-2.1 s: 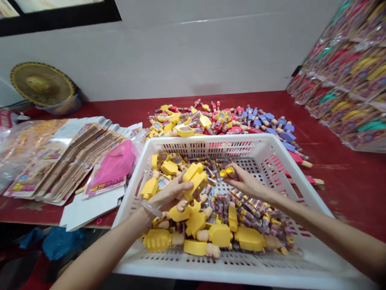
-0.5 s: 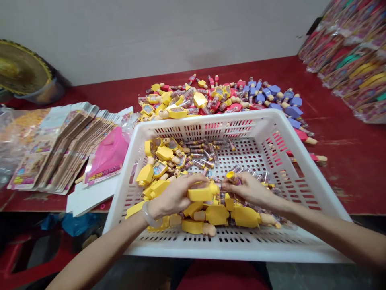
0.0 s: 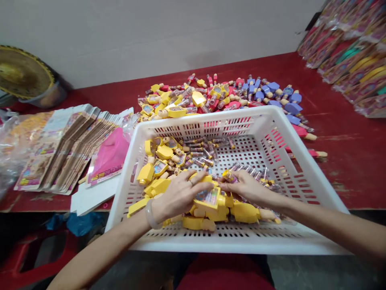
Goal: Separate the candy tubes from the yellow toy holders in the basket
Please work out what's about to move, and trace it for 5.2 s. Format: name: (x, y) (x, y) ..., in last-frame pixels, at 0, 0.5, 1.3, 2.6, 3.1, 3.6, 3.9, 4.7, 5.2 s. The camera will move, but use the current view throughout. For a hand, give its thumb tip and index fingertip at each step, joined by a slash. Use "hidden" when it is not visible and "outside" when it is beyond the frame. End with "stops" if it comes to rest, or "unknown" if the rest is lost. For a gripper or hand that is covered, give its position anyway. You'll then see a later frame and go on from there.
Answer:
pair of yellow toy holders: (207, 197) (202, 194) (201, 207) (207, 191) (175, 86) hidden hidden hidden hidden
pair of candy tubes: (229, 176) (226, 177) (225, 206) (225, 188) (188, 77) hidden hidden hidden hidden
yellow toy holder: hidden hidden hidden hidden hidden hidden (185, 176) (209, 188) (205, 184)
candy tube: hidden hidden hidden hidden hidden hidden (227, 167) (223, 184) (221, 182)
left hand: (198, 195)/(211, 184) (205, 200)/(210, 184) (206, 214)/(208, 208) (190, 185)/(208, 176) (176, 92)/(171, 74) (187, 176)/(182, 171) (190, 179)/(182, 172) (217, 191)/(213, 192) (210, 195)/(209, 187)
right hand: (221, 187)/(221, 190) (221, 188)/(221, 191) (225, 188)/(222, 188) (224, 204)/(221, 196) (232, 143)/(227, 142) (235, 152)/(233, 148) (226, 169)/(219, 160) (227, 181)/(225, 184) (226, 184)/(224, 185)

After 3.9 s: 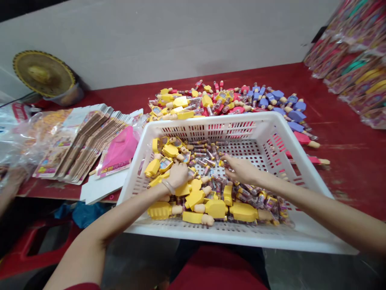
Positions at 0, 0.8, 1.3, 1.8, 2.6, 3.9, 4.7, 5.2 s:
yellow toy holder: (188, 174) (210, 182) (206, 179) (205, 168) (187, 105) (187, 105) (187, 105) hidden
candy tube: (228, 168) (223, 182) (222, 181) (222, 168) hidden hidden hidden hidden
yellow toy holder: hidden hidden hidden hidden (209, 183) (208, 189) (192, 94) hidden
candy tube: hidden hidden hidden hidden (225, 180) (226, 188) hidden hidden
left hand: (192, 177)/(186, 170) (216, 186)/(213, 188) (210, 190)/(210, 183) (196, 169)/(201, 162) (213, 192)/(209, 178) (207, 200)/(214, 185) (206, 174)/(209, 168) (206, 194)/(202, 185)
right hand: (227, 169)/(221, 160) (227, 179)/(225, 183) (226, 182)/(225, 183) (222, 178)/(218, 164) (228, 184)/(222, 179) (222, 191)/(222, 187) (238, 171)/(235, 168) (225, 175)/(228, 172)

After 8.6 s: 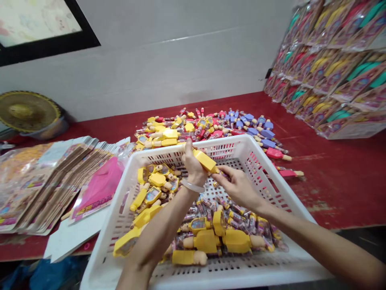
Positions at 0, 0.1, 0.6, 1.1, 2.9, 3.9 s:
pair of yellow toy holders: (205, 161) (203, 162) (197, 162) (170, 126) hidden hidden
pair of candy tubes: (223, 174) (221, 176) (213, 175) hidden hidden hidden
pair of yellow toy holders: hidden hidden hidden hidden (188, 238) (184, 212)
pair of candy tubes: hidden hidden hidden hidden (202, 201) (204, 189)
left hand: (186, 139)/(194, 150) (187, 139)/(194, 149) (183, 143)/(190, 150) (173, 137)/(166, 126) (186, 224)/(188, 221) (187, 205)/(191, 195)
right hand: (214, 173)/(212, 175) (214, 170)/(212, 181) (211, 172)/(209, 177) (226, 164)/(225, 155) (204, 207)/(199, 203) (204, 187)/(203, 186)

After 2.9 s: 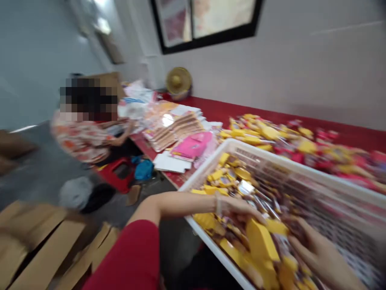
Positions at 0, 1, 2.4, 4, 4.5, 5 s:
pair of yellow toy holders: (261, 241) (273, 219) (281, 224) hidden hidden (259, 174)
pair of candy tubes: (293, 229) (319, 224) (297, 245) hidden hidden (274, 207)
left hand: (271, 230)/(265, 229) (285, 217)/(284, 212) (275, 224)/(282, 210) unknown
right hand: (293, 236)/(287, 227) (326, 224)/(314, 219) (286, 244)/(290, 246) unknown

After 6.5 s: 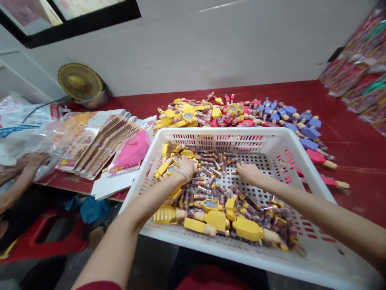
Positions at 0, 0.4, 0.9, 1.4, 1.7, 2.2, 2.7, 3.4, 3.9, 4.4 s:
yellow toy holder: hidden (215, 186) (215, 193) (219, 201) (217, 197) (208, 177) hidden hidden hidden hidden
candy tube: hidden (231, 182) (232, 195) (234, 205) (233, 198) (227, 180) hidden hidden hidden hidden
yellow toy holder: hidden hidden hidden hidden hidden hidden hidden (207, 182) (206, 195) (208, 201)
candy tube: hidden hidden hidden hidden hidden hidden hidden (224, 186) (224, 198) (225, 205)
left hand: (204, 166)/(195, 165) (218, 196)/(215, 179) (220, 192)/(215, 206) (213, 211)/(219, 191) (216, 205)/(215, 201) (200, 177)/(201, 173) (195, 156)/(198, 156) (199, 180)/(202, 174) (211, 190)/(207, 204) (213, 202)/(214, 213)
right hand: (241, 172)/(238, 170) (234, 186)/(232, 182) (233, 191)/(233, 195) (234, 208)/(234, 207) (234, 192)/(231, 196) (235, 196)/(225, 180) (237, 167)/(235, 165) (225, 188)/(224, 185) (226, 194)/(226, 197) (226, 196)/(227, 202)

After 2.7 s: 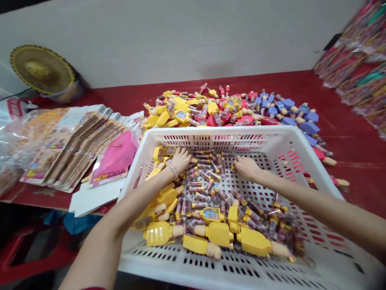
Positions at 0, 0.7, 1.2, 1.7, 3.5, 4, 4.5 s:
yellow toy holder: hidden (208, 197) (209, 214) (212, 225) hidden hidden hidden
candy tube: hidden (227, 197) (227, 212) (231, 224) hidden hidden hidden
left hand: (191, 160)/(195, 160) (200, 198)/(201, 186) (214, 209)/(210, 224) (220, 230)/(221, 239) unknown
right hand: (237, 169)/(235, 168) (228, 199)/(226, 195) (230, 208)/(230, 210) (232, 213)/(233, 219) unknown

